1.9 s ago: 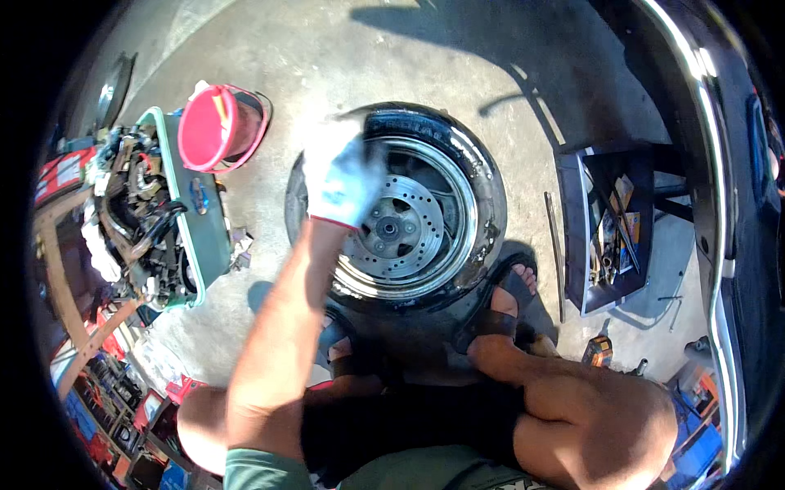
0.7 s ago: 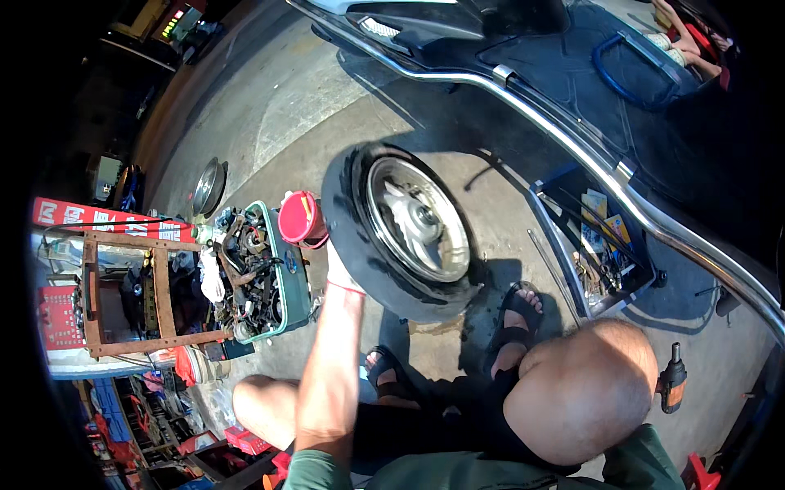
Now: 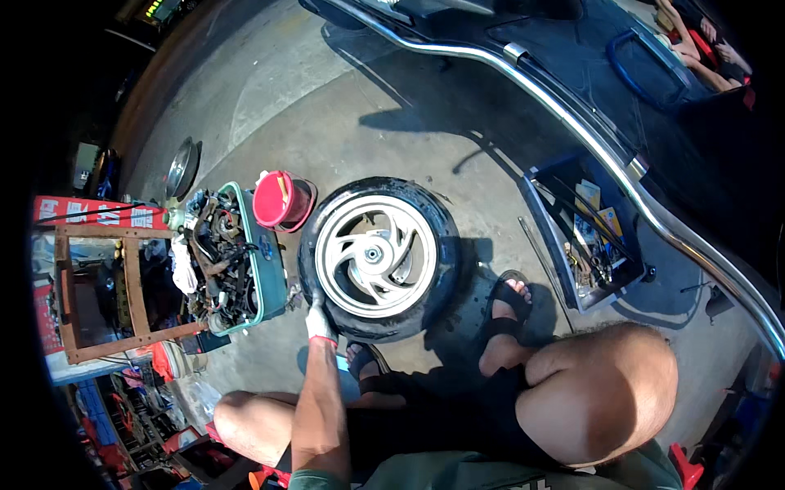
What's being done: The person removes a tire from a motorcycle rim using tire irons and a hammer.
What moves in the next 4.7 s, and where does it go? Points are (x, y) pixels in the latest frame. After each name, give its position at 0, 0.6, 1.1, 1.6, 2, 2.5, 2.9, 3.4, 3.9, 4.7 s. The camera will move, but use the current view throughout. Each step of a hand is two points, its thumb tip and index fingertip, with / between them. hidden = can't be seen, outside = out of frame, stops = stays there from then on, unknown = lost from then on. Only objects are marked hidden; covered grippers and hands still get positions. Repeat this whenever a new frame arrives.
motorcycle wheel with black tire and silver rim: (378, 258) (411, 229) (409, 231) (420, 224) (410, 227) (408, 229) (413, 227) (402, 227) stops
long steel tire iron: (548, 273) (548, 273) (535, 271) (543, 230) (549, 193) (452, 169) (439, 128) (399, 100) (392, 105) (417, 137)
left hand: (316, 290)/(328, 287) (355, 263)/(359, 263) (357, 262)/(357, 264) (363, 253)/(356, 260) (363, 258)/(358, 258) (349, 243)/(347, 248) (355, 238)/(352, 247) (354, 233)/(349, 240) (356, 233)/(351, 240) (354, 229)/(345, 243)
right hand: (555, 376)/(558, 368) (592, 356)/(595, 353) (600, 336)/(603, 332) (599, 343)/(600, 338) (563, 238)/(560, 232) (452, 181)/(455, 175) (401, 141)/(404, 130) (365, 105)/(365, 106) (356, 116)/(360, 115) (362, 163)/(366, 157)

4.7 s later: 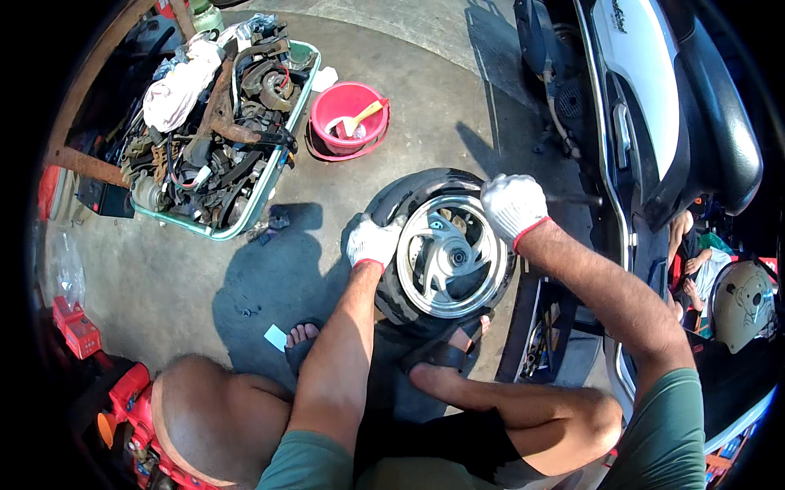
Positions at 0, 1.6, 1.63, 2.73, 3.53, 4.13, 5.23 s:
long steel tire iron: (515, 200) (509, 158) (508, 160) (509, 157) (495, 144) (505, 153) (506, 170)
left hand: (403, 219)/(367, 217) (414, 203)/(381, 202) (418, 198)/(383, 197) (417, 207)/(397, 208) (414, 208)/(401, 206) (417, 210)/(400, 208) (421, 200)/(399, 192)
right hand: (497, 194)/(499, 192) (510, 161)/(508, 160) (509, 161)/(507, 160) (493, 168)/(494, 165) (495, 147)/(494, 147) (485, 167)/(487, 163) (509, 175)/(502, 171)

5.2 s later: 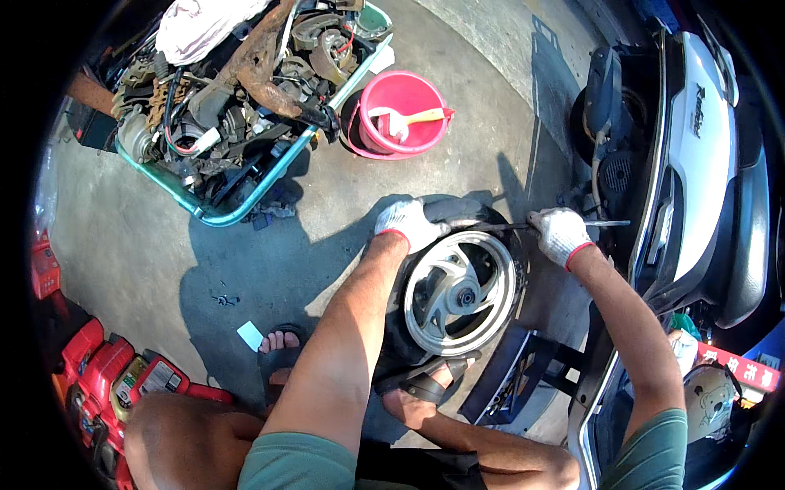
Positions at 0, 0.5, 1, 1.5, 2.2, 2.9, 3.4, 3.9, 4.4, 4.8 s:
motorcycle wheel with black tire and silver rim: (455, 287) (456, 285) (454, 286) (455, 288) (451, 282) (452, 281) (450, 281) (452, 277) (436, 267) (432, 270)
long steel tire iron: (542, 225) (526, 203) (544, 209) (553, 240) (560, 263) (560, 255) (538, 315) (496, 331) (474, 323) (503, 312)
left hand: (447, 228)/(422, 210) (450, 227)/(426, 210) (451, 225)/(421, 212) (456, 220)/(425, 207) (403, 262)/(378, 259) (402, 283)/(365, 265) (417, 290)/(362, 259) (415, 289)/(362, 259) (392, 285)/(347, 259) (395, 283)/(349, 250)
right hand: (544, 232)/(537, 224) (522, 206)/(520, 205) (574, 208)/(577, 206) (580, 244)/(580, 250) (581, 271)/(579, 262) (574, 260)/(574, 267) (545, 329)/(547, 326) (491, 357)/(496, 348) (465, 344)/(463, 341) (499, 327)/(498, 323)

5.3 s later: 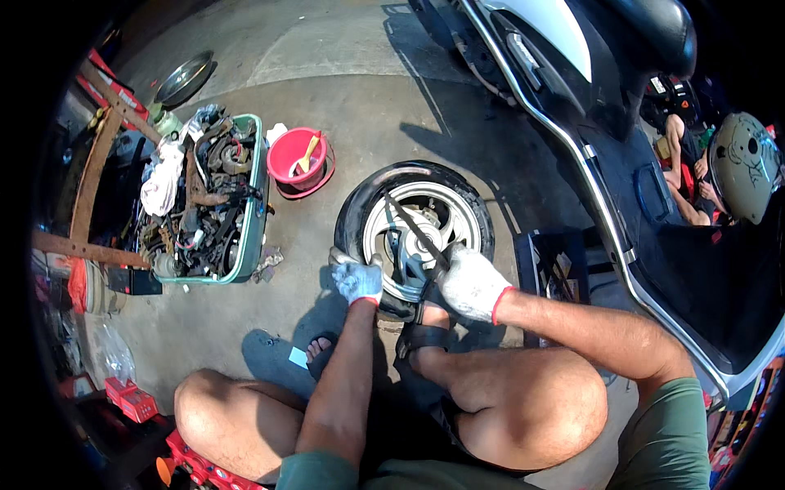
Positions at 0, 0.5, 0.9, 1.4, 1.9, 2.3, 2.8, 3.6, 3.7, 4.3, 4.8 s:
long steel tire iron: (432, 247) (415, 251) (401, 253) (406, 246) (389, 224) (376, 215) (379, 216) (413, 258) (409, 260) (410, 271) (390, 273)
long steel tire iron: hidden (585, 276) (558, 287) (556, 251) (498, 155) (479, 126) (487, 143) (501, 148) (494, 150) (492, 233) (418, 265)
left hand: (373, 255)/(330, 249) (416, 230)/(422, 236) (408, 232)/(416, 235) (417, 226)/(422, 230) (409, 205)/(412, 212) (400, 196)/(403, 205) (406, 194)/(409, 208) (433, 274)/(411, 271) (431, 280)/(411, 277) (430, 295)/(412, 280) (403, 290)/(391, 282)
right hand: (438, 268)/(449, 267) (463, 254)/(450, 262) (554, 282)/(565, 281) (563, 263)/(562, 250) (493, 158)/(492, 160) (465, 143)/(464, 143) (456, 172)/(456, 170) (513, 142)/(513, 142) (510, 149)/(512, 149) (495, 253)/(496, 259) (410, 296)/(415, 292)

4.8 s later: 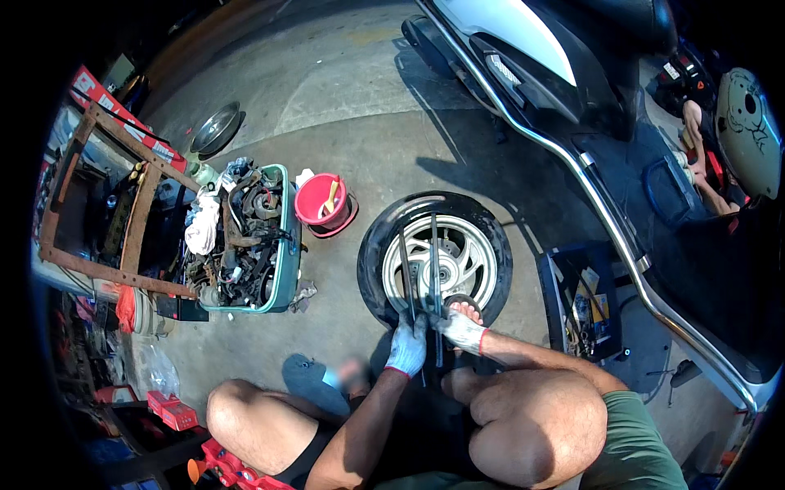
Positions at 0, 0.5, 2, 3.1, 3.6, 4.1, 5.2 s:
long steel tire iron: (411, 300) (402, 293) (394, 287) (396, 291) (412, 294) (419, 299) (447, 296)
long steel tire iron: (435, 292) (421, 280) (413, 267) (412, 276) (425, 282) (425, 286) (451, 278)
long steel tire iron: hidden hidden (514, 211) (510, 214) (507, 230) (476, 277) (473, 278)
left hand: (422, 316)/(414, 309) (422, 330)/(405, 313) (411, 289)/(410, 301) (405, 312)/(390, 307) (422, 318)/(399, 309) (420, 319)/(410, 304) (437, 319)/(431, 305)
right hand: (434, 321)/(441, 317) (488, 276)/(484, 275) (514, 209)/(521, 208) (523, 217)/(526, 218) (511, 233)/(514, 237) (469, 279)/(466, 288) (470, 282)/(465, 286)

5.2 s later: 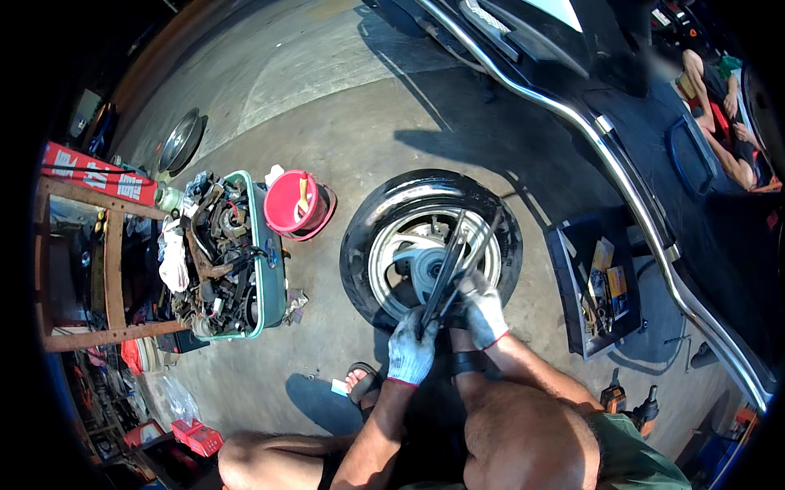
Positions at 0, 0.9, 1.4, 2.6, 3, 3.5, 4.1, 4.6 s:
long steel tire iron: (439, 296) (543, 244) (538, 262) (456, 295) (459, 316) (468, 281) (547, 296) (532, 294)
long steel tire iron: (442, 274) (442, 261) (432, 263) (391, 288) (321, 320) (316, 304) (304, 304) (304, 304)
long steel tire iron: (466, 272) (435, 272) (426, 272) (397, 283) (325, 318) (323, 302) (316, 293) (316, 293)
left hand: (432, 324)/(423, 308) (438, 287)/(419, 260) (434, 291)/(412, 265) (380, 309)/(370, 297) (328, 336)/(323, 334) (322, 290)/(305, 288) (367, 250)/(341, 231) (363, 247)/(335, 232)
right hand: (464, 278)/(459, 281) (549, 245)/(549, 242) (541, 271)/(550, 284) (458, 304)/(453, 311) (459, 306)/(454, 304) (463, 309)/(462, 299) (563, 305)/(564, 303) (534, 300)/(535, 304)

